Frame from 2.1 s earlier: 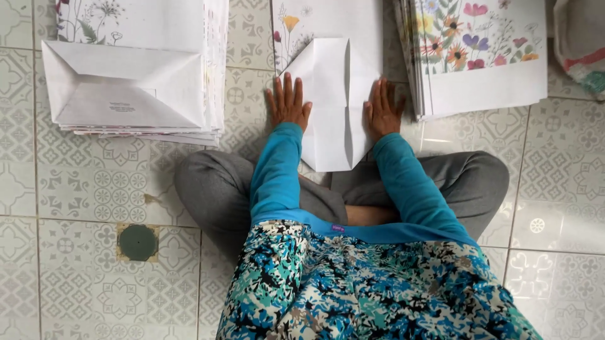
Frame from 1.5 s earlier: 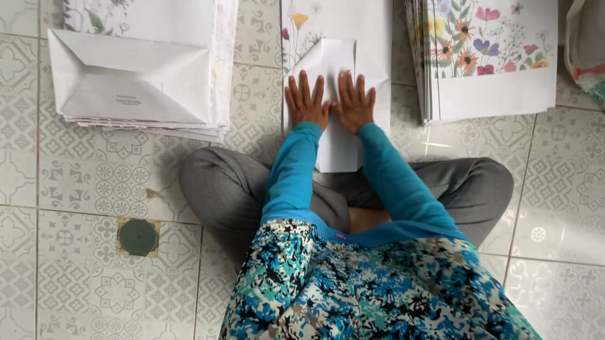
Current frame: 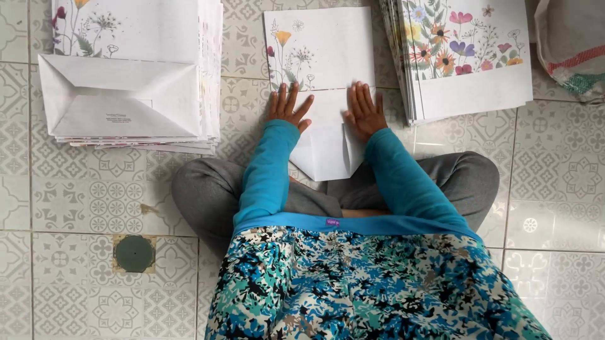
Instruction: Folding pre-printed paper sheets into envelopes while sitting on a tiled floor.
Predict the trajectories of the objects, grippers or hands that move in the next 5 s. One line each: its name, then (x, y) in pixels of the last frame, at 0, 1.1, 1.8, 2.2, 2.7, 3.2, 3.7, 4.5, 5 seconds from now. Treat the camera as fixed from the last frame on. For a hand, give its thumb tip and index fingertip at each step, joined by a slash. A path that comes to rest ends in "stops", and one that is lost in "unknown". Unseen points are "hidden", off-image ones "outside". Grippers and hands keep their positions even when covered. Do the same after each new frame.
white floral paper bag: (321, 83) (327, 72) (326, 70) (330, 72) (338, 79) (307, 89) outside (34, 84) (49, 98)
white floral paper bag: (467, 42) (467, 42) (467, 42) (467, 42) (467, 42) (467, 42) (467, 42) (467, 42) (481, 42)
left hand: (310, 121)/(312, 96) (311, 132)/(310, 100) (302, 131)/(311, 109) (296, 139)/(310, 113) (300, 123)/(285, 86) (288, 94)/(257, 61) unknown
right hand: (345, 115)/(348, 92) (354, 126)/(363, 113) (354, 118)/(357, 98) (334, 129)/(335, 105) (352, 112)/(386, 86) (338, 116)/(394, 79) (140, 80)/(214, 4) (166, 111)/(175, 67) (412, 101)/(433, 77)

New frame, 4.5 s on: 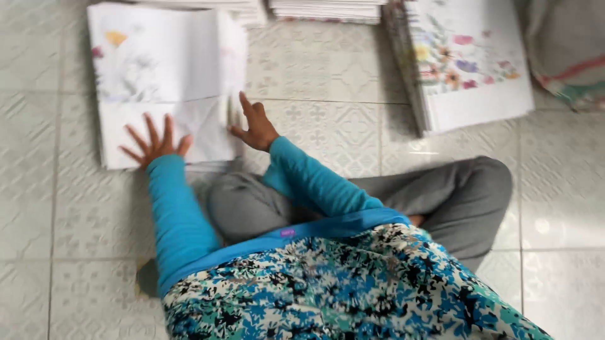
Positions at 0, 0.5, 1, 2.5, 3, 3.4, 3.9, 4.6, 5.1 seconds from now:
white floral paper bag: (165, 85) (186, 87) stops
white floral paper bag: (470, 57) (486, 53) (559, 28) (514, 151) (381, 119) (480, 109) (456, 108) (454, 113) (446, 104)
left hand: (189, 137)/(167, 116) (254, 109)/(243, 84) (383, 103)/(365, 36) (424, 201)/(411, 112) (345, 157)/(332, 131) (384, 143)/(374, 132) (378, 132)/(350, 111) (359, 144)/(380, 117) (370, 114)/(373, 107)
right hand: (230, 127)/(241, 93) (435, 116)/(450, 96) outside (440, 193)/(474, 137) (389, 132)/(364, 95) (462, 139)/(406, 116) (466, 137)/(456, 122) (479, 130)/(442, 101) (471, 103)/(427, 60)

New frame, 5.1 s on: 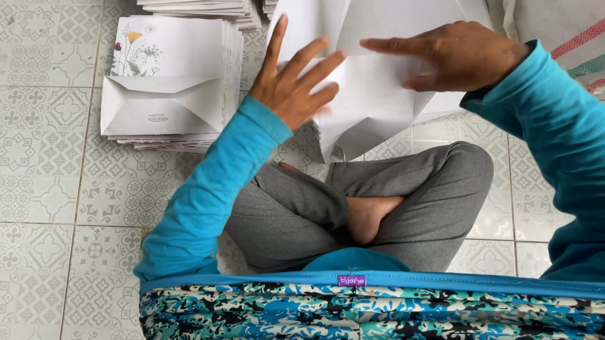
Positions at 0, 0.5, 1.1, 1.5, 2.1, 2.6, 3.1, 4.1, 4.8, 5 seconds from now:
white floral paper bag: (359, 66) (355, 61) (359, 54) (356, 51) (356, 52) (347, 53) (331, 38) (354, 24) (356, 51) (378, 75)
left hand: (324, 95)/(321, 86) (338, 131)/(346, 70) (339, 114)/(339, 85) (331, 112)/(332, 101) (331, 108)/(325, 103) (328, 101)/(321, 105) (360, 99)/(369, 101) (352, 101)/(356, 92) (294, 56)/(269, 33) (302, 65)/(303, 62)
right hand: (415, 81)/(368, 42) (379, 122)/(350, 81) (377, 112)/(352, 92) (376, 107)/(366, 94) (350, 108)/(355, 97) (396, 112)/(382, 96) (412, 62)/(387, 47) (380, 90)/(382, 71) (410, 111)/(394, 101) (390, 73)/(378, 29)

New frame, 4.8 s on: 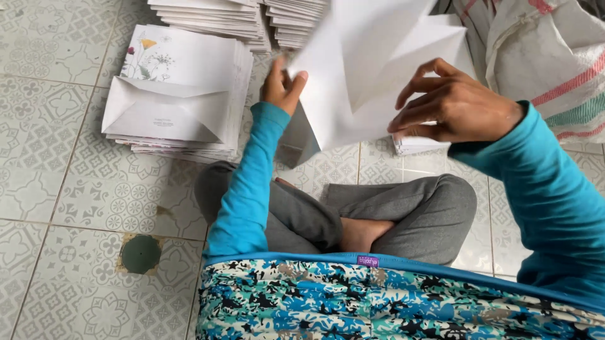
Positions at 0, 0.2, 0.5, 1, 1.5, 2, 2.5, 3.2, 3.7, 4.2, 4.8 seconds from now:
white floral paper bag: (364, 80) (382, 103) (394, 115) (389, 131) (376, 114) (391, 84) (386, 89) (382, 85) (378, 86) (379, 84) (364, 70)
left hand: (306, 78)/(285, 56) (314, 87)/(313, 84) (329, 105)/(332, 95) (342, 107)/(342, 102) (325, 62)/(316, 27) (355, 118)/(359, 105) (332, 112)/(330, 102) (345, 137)/(347, 103) (343, 123)/(340, 126) (341, 118)/(341, 120) (368, 141)/(368, 126)
right hand: (408, 136)/(396, 126) (394, 101)/(388, 63) (377, 87)/(379, 63) (365, 92)/(367, 86) (415, 55)/(413, 29) (386, 123)/(382, 23) (407, 130)/(400, 123) (398, 124)/(384, 86) (378, 132)/(374, 126) (384, 132)/(386, 128) (404, 113)/(398, 94)

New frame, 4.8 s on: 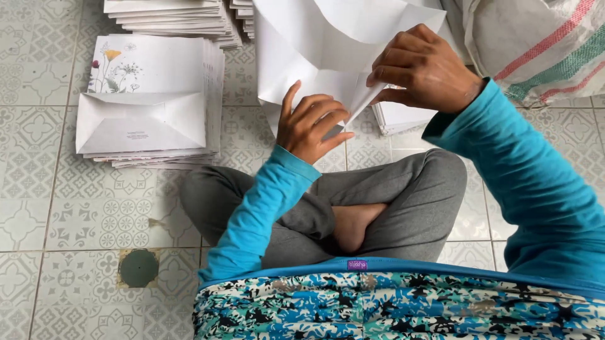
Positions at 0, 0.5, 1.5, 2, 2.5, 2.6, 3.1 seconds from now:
white floral paper bag: (336, 57) (333, 56) (330, 53) (353, 73) (352, 120) (350, 121) (366, 113)
left hand: (349, 130)/(346, 115) (348, 118)/(349, 110) (339, 118)/(338, 99) (294, 76)/(293, 86) (310, 90)/(312, 83) (310, 87)/(312, 85) (303, 97)/(306, 91)
right hand: (382, 96)/(373, 78) (364, 111)/(367, 92) (387, 95)/(382, 83) (357, 51)/(345, 11) (337, 71)/(332, 58) (338, 74)/(331, 61) (343, 67)/(341, 58)

